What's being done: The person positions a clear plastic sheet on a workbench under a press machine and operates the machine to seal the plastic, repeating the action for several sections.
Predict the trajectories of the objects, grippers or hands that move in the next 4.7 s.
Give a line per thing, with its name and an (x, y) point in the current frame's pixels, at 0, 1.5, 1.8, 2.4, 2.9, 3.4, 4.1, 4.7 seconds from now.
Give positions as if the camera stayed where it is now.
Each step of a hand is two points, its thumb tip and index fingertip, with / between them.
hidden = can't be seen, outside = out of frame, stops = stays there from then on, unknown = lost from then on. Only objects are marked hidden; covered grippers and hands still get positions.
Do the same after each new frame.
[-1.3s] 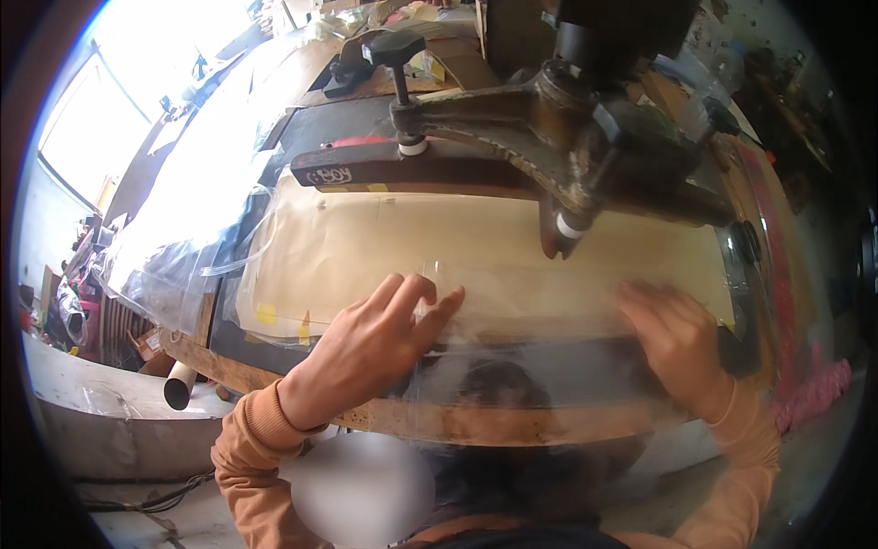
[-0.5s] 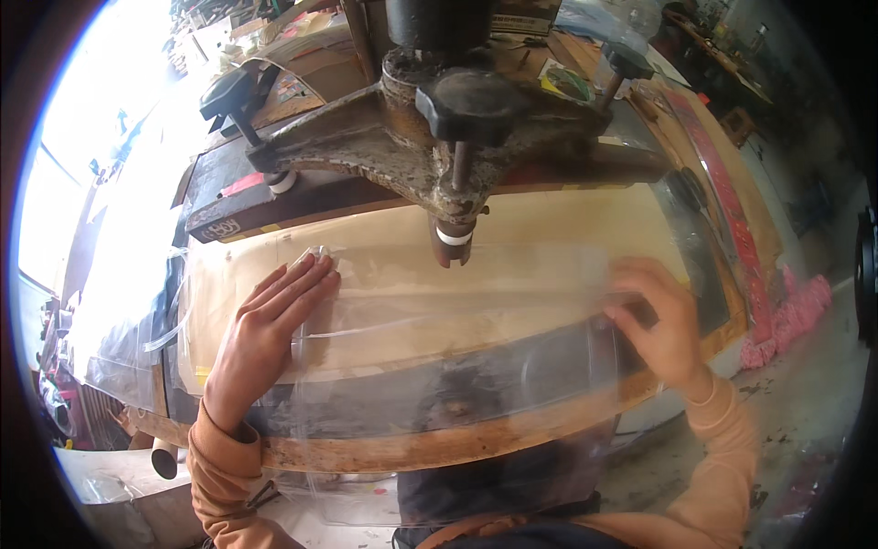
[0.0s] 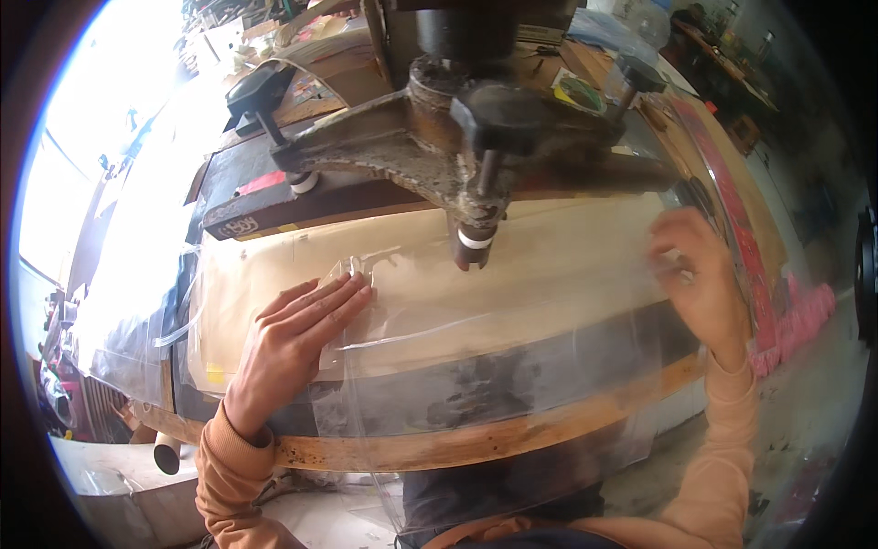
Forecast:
clear plastic sheet: (514, 364) (448, 361) (445, 357) stops
left hand: (320, 326)/(363, 290) (305, 300)/(325, 266) (297, 293)/(321, 261) (286, 297)/(319, 264) (280, 296)/(318, 263) (279, 295)/(319, 260) (278, 287)/(316, 259) (284, 282)/(316, 256)
right hand: (660, 264)/(654, 252) (592, 259)/(576, 235) (590, 252)/(572, 227) stops

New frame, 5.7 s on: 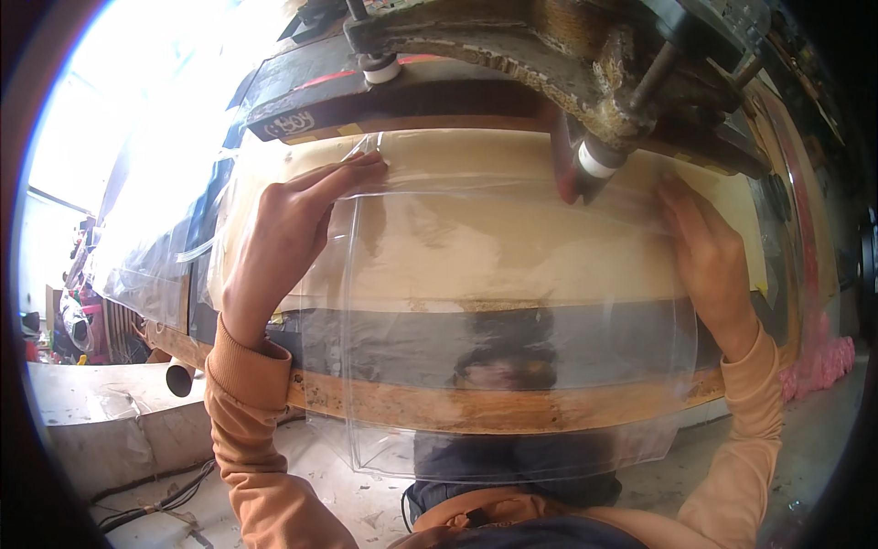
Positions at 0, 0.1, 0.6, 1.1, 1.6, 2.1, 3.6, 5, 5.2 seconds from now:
clear plastic sheet: (510, 299) (510, 300) (511, 296) (510, 300) (510, 306) (515, 307) (503, 270) stops
left hand: (333, 192)/(377, 164) (333, 191)/(377, 163) (328, 199)/(376, 165) (326, 199)/(374, 166) (329, 192)/(375, 161) (329, 195)/(374, 166) (348, 185)/(363, 148) (351, 193)/(363, 172) (350, 194)/(362, 173)
right hand: (675, 215)/(670, 189) (674, 214)/(669, 187) (675, 213)/(670, 188) (675, 214)/(671, 193) (675, 220)/(666, 196) (670, 219)/(659, 194) (653, 200)/(646, 194) (655, 224)/(646, 198) (652, 227)/(644, 201)

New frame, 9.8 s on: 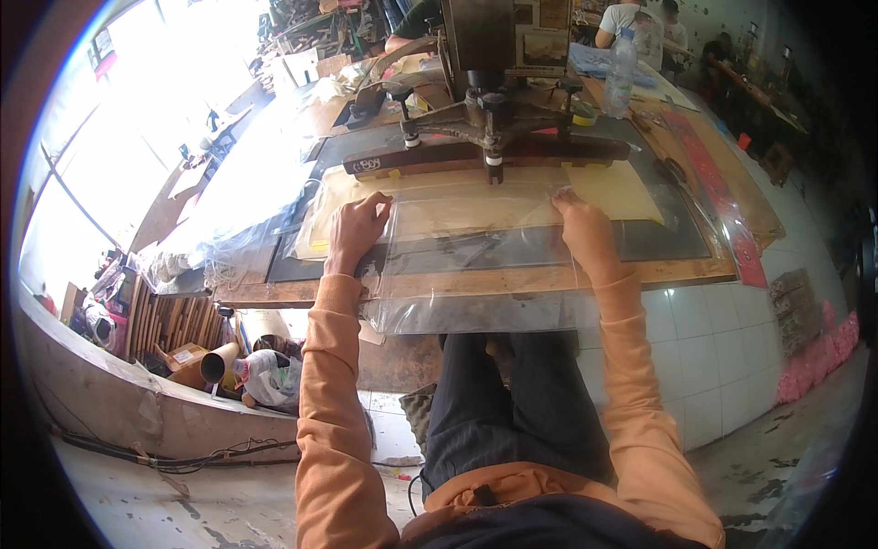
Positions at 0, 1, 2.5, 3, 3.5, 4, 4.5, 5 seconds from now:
left hand: (387, 206)/(386, 202) (387, 206)/(386, 201) (390, 215)/(392, 191) (392, 219)/(389, 198) (389, 228)/(388, 209) (385, 227)/(387, 208) unknown

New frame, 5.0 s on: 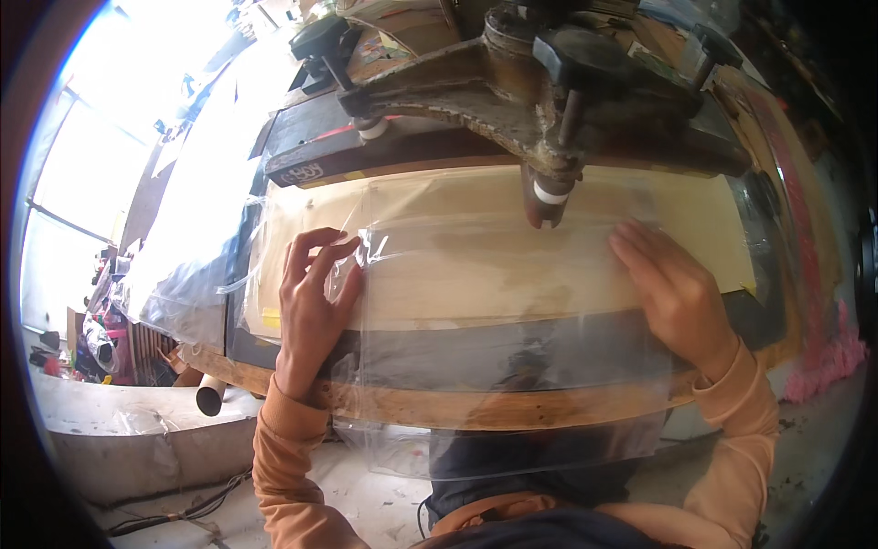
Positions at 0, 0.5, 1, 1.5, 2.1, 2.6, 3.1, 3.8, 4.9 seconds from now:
clear plastic sheet: (505, 318) (513, 316) (516, 326) (545, 375) (615, 380) (624, 380) (642, 394) (659, 330) (674, 322)
left hand: (352, 271)/(352, 244) (345, 261)/(351, 241) (327, 277)/(327, 271) (380, 303)/(379, 294) (418, 397)/(399, 391) (431, 400)/(415, 394) (508, 360)/(525, 329) (550, 268)/(566, 253) (581, 242)/(595, 219)
right hand: (646, 272)/(622, 236) (664, 249)/(642, 215) (672, 260)/(647, 231) (692, 274)/(683, 260) (806, 340)/(807, 325) (807, 336)/(813, 327) (729, 315)/(725, 293) (746, 261)/(731, 236) (750, 239)/(742, 219)

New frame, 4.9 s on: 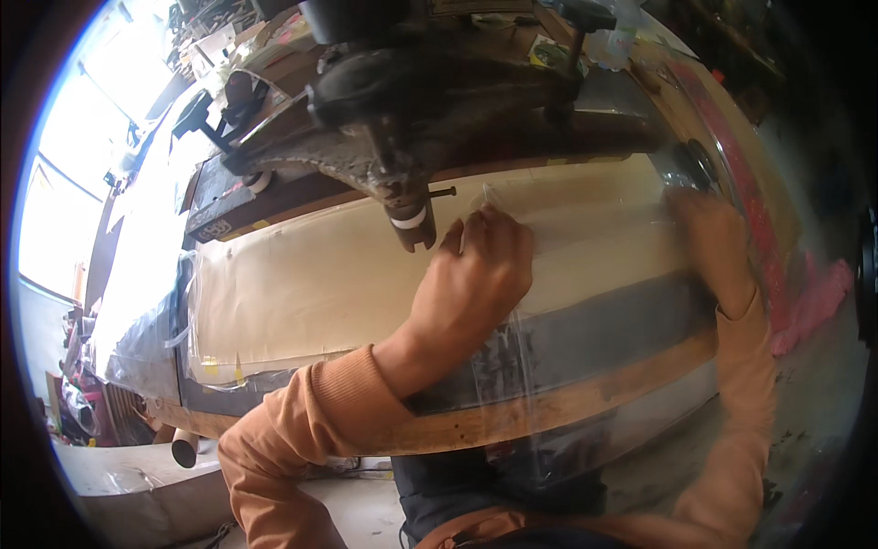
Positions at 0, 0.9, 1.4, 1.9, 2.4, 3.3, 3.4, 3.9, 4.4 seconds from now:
clear plastic sheet: (610, 316) (616, 313) (615, 307) (615, 305) (614, 308) (610, 287) (605, 282) (607, 275) (610, 271)
left hand: (489, 252)/(499, 225) (501, 247)/(508, 220) (494, 243)/(515, 213) (493, 243)/(515, 212) (491, 242)/(514, 217) (489, 231)/(510, 201) (490, 230)/(511, 205) (479, 235)/(501, 209) (497, 239)/(508, 225)
right hand: (689, 213)/(676, 194) (705, 221)/(690, 200) (705, 220)/(691, 200) (703, 218)/(690, 198) (698, 216)/(687, 201) (686, 202)/(679, 195) stops

